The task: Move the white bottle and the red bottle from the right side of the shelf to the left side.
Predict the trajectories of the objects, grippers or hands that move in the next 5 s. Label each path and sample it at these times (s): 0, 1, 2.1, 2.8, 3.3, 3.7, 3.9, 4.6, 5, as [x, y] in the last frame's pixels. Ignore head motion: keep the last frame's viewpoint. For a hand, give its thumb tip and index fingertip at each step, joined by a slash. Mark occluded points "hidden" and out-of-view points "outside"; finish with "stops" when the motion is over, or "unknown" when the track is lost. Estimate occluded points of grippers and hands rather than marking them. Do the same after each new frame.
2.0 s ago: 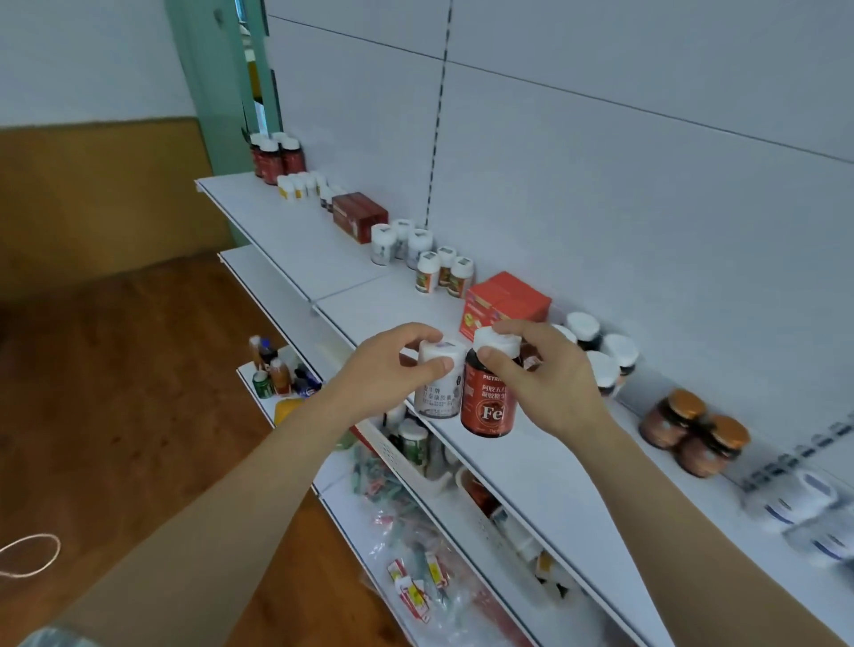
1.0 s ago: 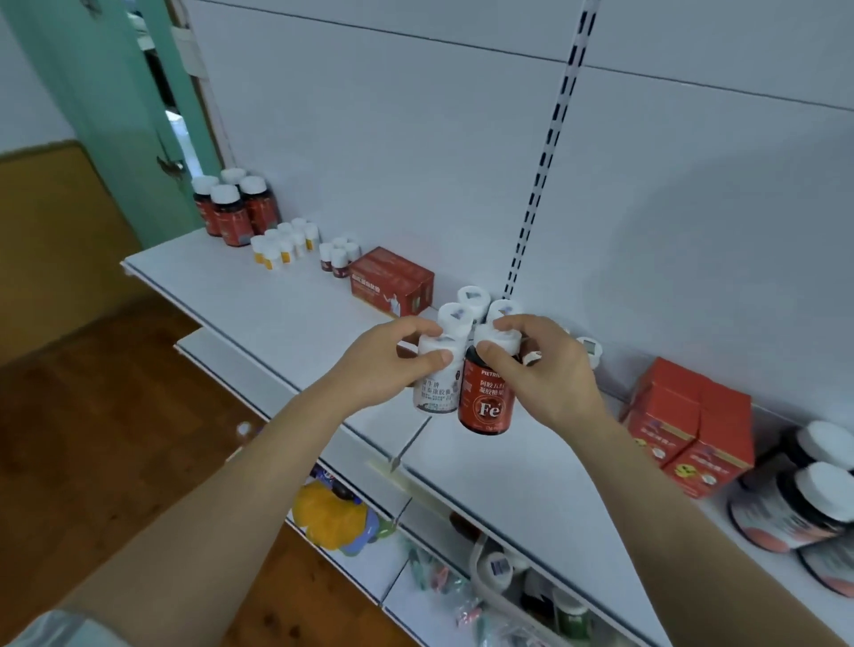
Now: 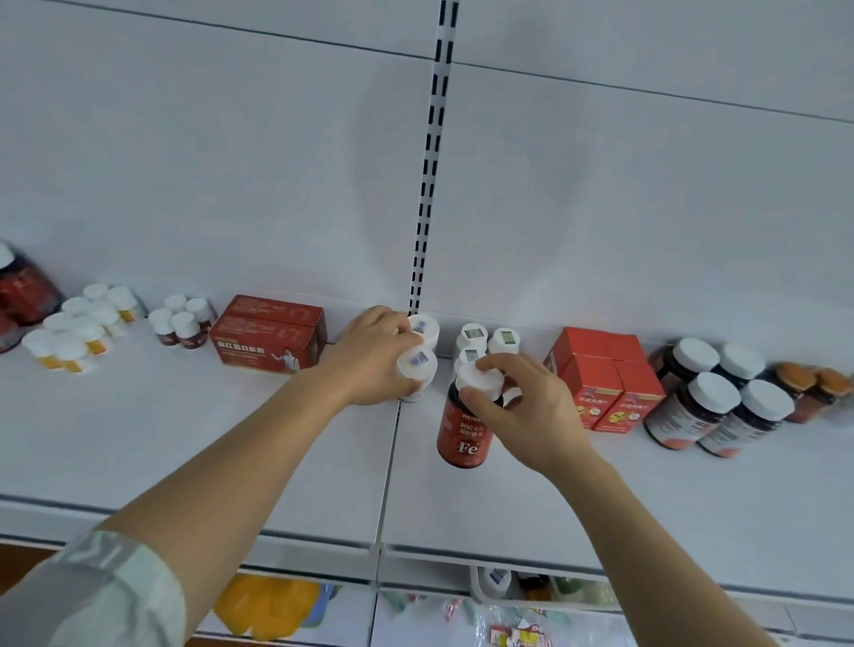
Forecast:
red Fe bottle with white cap: [468, 419] [448, 390] outside outside outside outside outside stops
left hand: [421, 382]/[420, 345] [385, 348]/[379, 323] outside outside outside outside outside outside outside
right hand: [467, 391]/[477, 368] [440, 368]/[451, 344] outside outside outside outside outside outside outside

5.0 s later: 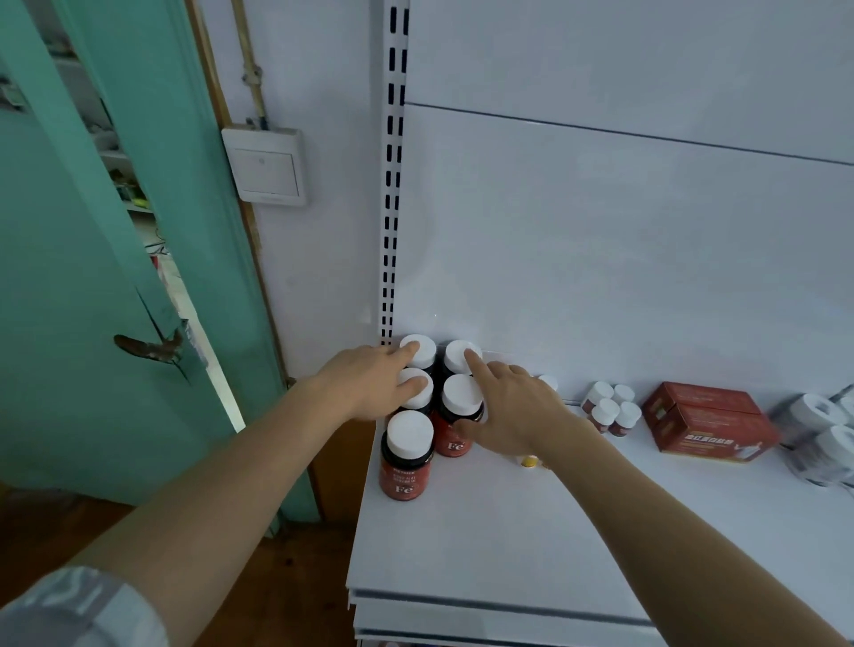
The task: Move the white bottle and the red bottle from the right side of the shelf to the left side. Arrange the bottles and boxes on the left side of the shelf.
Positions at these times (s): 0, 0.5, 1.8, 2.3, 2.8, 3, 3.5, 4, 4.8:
left hand: [422, 376]/[417, 339] [422, 375]/[416, 337] [407, 466]/[412, 379] [423, 466]/[404, 363] [564, 449]/[557, 376] [571, 451]/[546, 387] [539, 450]/[530, 388] [540, 449]/[532, 387] [539, 451]/[537, 399]
right hand: [456, 421]/[469, 348] [449, 425]/[464, 348] [424, 463]/[430, 422] [426, 467]/[435, 419] [555, 456]/[566, 407] [566, 461]/[577, 399] [547, 457]/[554, 388] [547, 453]/[554, 386] [553, 458]/[556, 411]

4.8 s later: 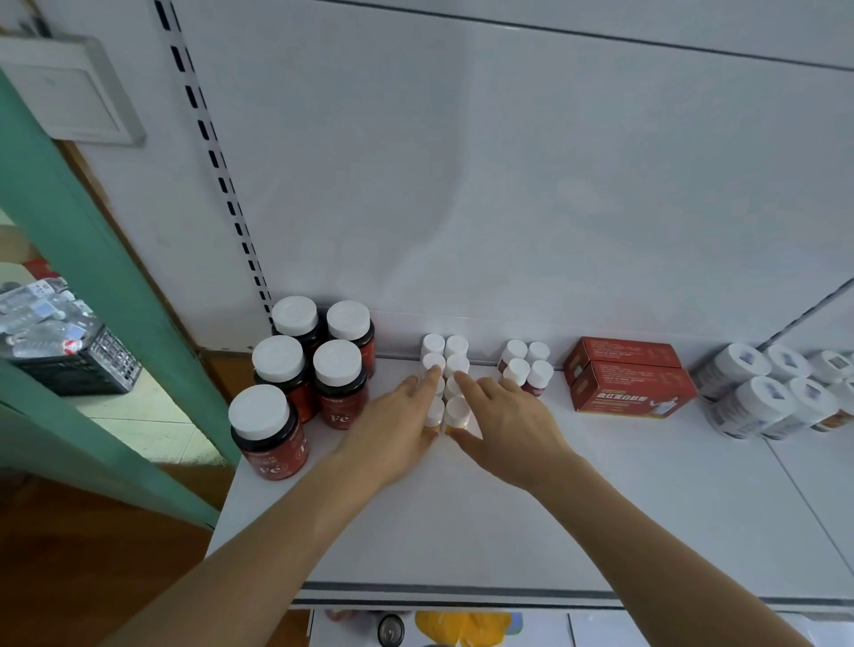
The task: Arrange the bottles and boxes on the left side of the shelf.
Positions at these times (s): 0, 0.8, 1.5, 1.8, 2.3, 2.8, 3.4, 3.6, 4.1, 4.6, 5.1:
left hand: [437, 419]/[437, 362] [435, 419]/[439, 372] [430, 416]/[436, 369] [454, 413]/[444, 353] [525, 382]/[520, 342] [517, 371]/[517, 356] [515, 377]/[514, 351] [519, 377]/[515, 353] [600, 374]/[585, 331] [616, 390]/[595, 342] [608, 386]/[592, 342]
right hand: [450, 425]/[458, 375] [459, 431]/[462, 392] [456, 431]/[458, 383] [477, 419]/[486, 377] [553, 391]/[556, 356] [551, 384]/[549, 362] [550, 390]/[547, 356] [551, 392]/[548, 356] [642, 387]/[646, 350] [657, 397]/[662, 355] [654, 390]/[660, 347]

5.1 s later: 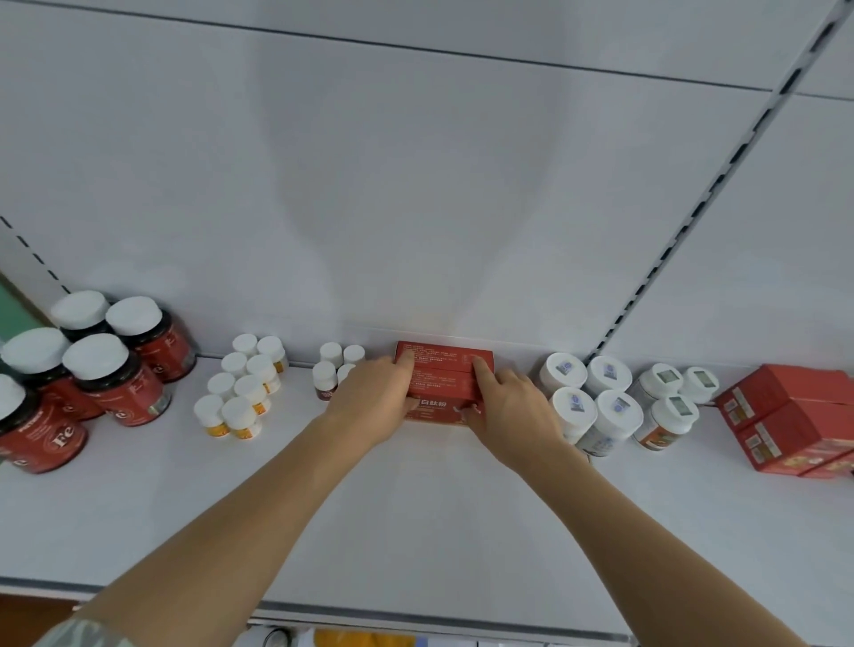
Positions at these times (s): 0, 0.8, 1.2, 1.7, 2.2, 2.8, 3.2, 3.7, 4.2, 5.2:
left hand: [418, 393]/[409, 347] [434, 385]/[422, 330] [566, 425]/[550, 352] [572, 424]/[567, 358] [575, 424]/[568, 356] [673, 420]/[648, 365] [691, 429]/[676, 361] [681, 428]/[660, 379] [685, 427]/[665, 375] outside/[821, 374]
right hand: [461, 398]/[479, 354] [488, 401]/[502, 364] [606, 438]/[619, 382] [607, 436]/[613, 366] [605, 437]/[611, 369] [722, 425]/[717, 390] [724, 415]/[712, 382] [719, 414]/[708, 397] [720, 409]/[711, 397] outside

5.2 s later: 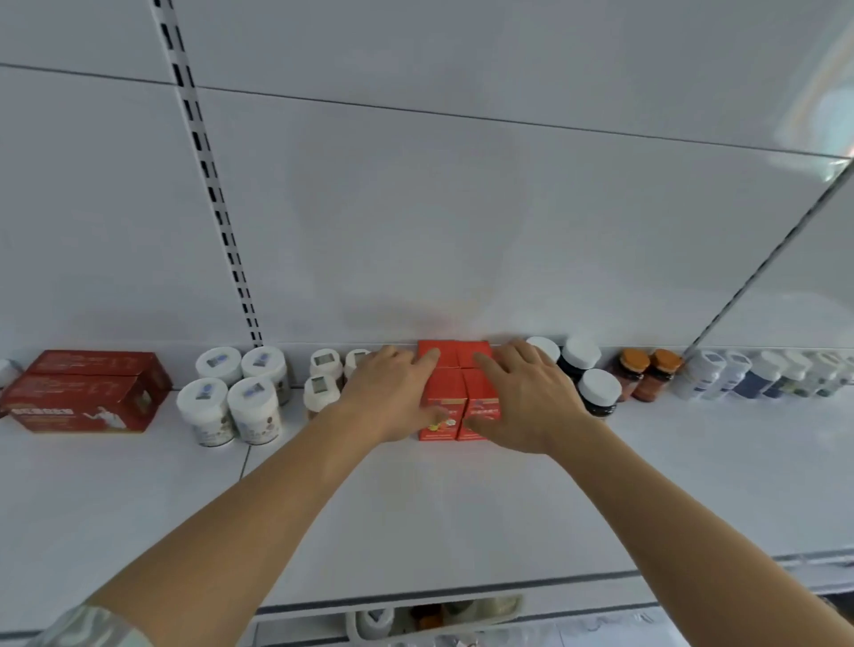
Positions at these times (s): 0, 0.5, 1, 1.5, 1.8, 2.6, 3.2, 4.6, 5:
left hand: [452, 409]/[437, 341] [446, 407]/[436, 351] [442, 402]/[435, 344] [441, 404]/[434, 344] [473, 395]/[449, 321] [562, 412]/[542, 341] [558, 411]/[544, 337] [630, 379]/[624, 359] [622, 378]/[624, 359]
right hand: [464, 415]/[479, 354] [474, 407]/[481, 361] [471, 410]/[483, 360] [472, 416]/[486, 364] [505, 389]/[517, 357] [596, 419]/[586, 340] [593, 418]/[585, 340] [680, 388]/[678, 372] [672, 386]/[674, 371]

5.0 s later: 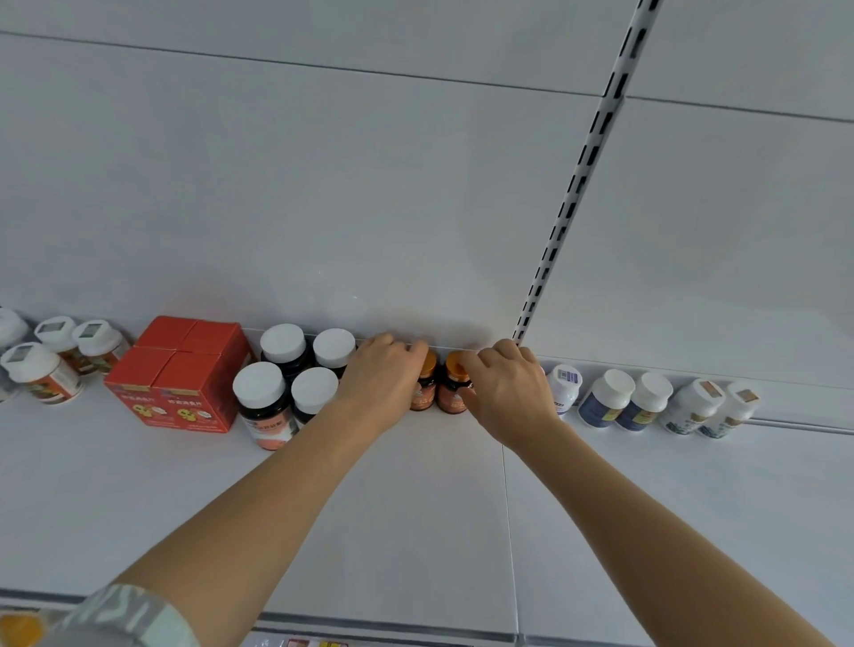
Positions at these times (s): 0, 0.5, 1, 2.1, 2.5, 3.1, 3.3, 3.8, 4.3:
left hand: [404, 383]/[410, 360] [434, 376]/[427, 340] [520, 400]/[523, 367] [546, 395]/[542, 353] [600, 413]/[608, 378] [592, 414]/[598, 392] [596, 415]/[598, 391] [667, 419]/[661, 378] [688, 421]/[694, 393]
right hand: [474, 399]/[477, 382] [490, 387]/[499, 364] [569, 404]/[579, 378] [600, 396]/[608, 375] [669, 415]/[677, 390] [663, 413]/[663, 394] [663, 413]/[662, 392] [724, 410]/[729, 376] [742, 427]/[746, 402]

